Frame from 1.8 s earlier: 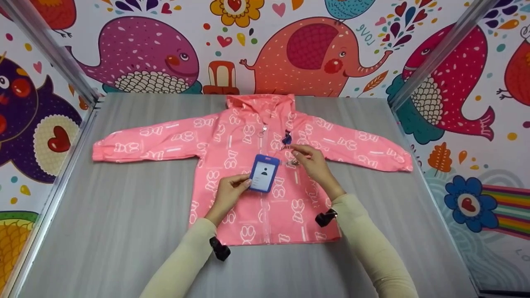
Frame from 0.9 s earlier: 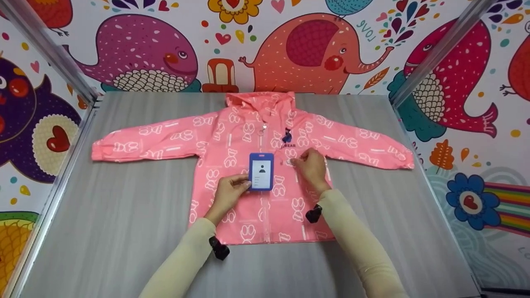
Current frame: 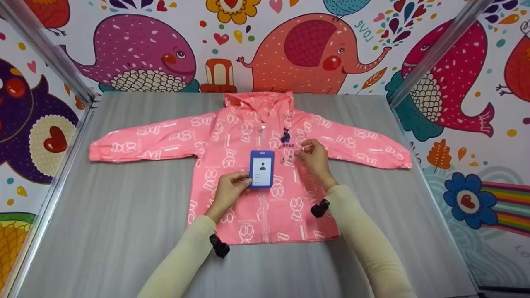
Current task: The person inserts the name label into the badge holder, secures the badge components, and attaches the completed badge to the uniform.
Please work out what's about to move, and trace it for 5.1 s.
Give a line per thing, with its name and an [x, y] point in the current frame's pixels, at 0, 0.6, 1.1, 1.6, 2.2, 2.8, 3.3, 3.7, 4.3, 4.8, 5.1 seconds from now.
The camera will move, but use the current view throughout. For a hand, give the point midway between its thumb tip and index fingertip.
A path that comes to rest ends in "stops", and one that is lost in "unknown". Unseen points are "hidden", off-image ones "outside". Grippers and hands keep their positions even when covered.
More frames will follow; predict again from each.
metal badge pin clip with clear strap: [294, 153] [287, 137] [279, 137] [274, 139] [273, 140] [272, 142] [271, 142] [269, 141] stops
left hand: [251, 181] [253, 181] [256, 181] [256, 181] [257, 180] [256, 181] [255, 178] [254, 169] [264, 159] stops
right hand: [299, 153] [291, 136] [281, 132] [274, 135] [272, 137] [271, 138] [270, 138] [269, 137] stops

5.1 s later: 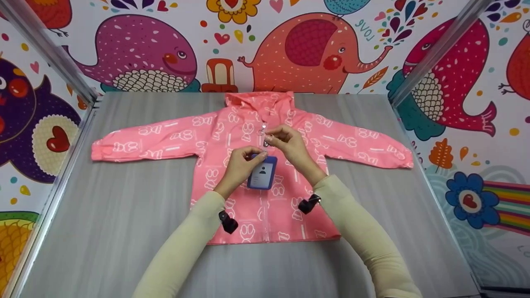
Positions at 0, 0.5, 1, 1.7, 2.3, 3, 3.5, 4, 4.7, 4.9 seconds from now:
blue badge holder with name card: [263, 172] [262, 174] [261, 176] [266, 177] [276, 174] [295, 170] [293, 172] stops
metal badge pin clip with clear strap: [267, 142] [266, 144] [267, 144] [268, 144] [275, 146] [296, 148] [295, 145] [291, 146] stops
left hand: [266, 157] [267, 157] [266, 158] [269, 159] [277, 160] [275, 153] [279, 147] [280, 142] stops
right hand: [266, 139] [267, 140] [267, 141] [268, 142] [273, 142] [295, 142] [295, 140] [291, 141] stops

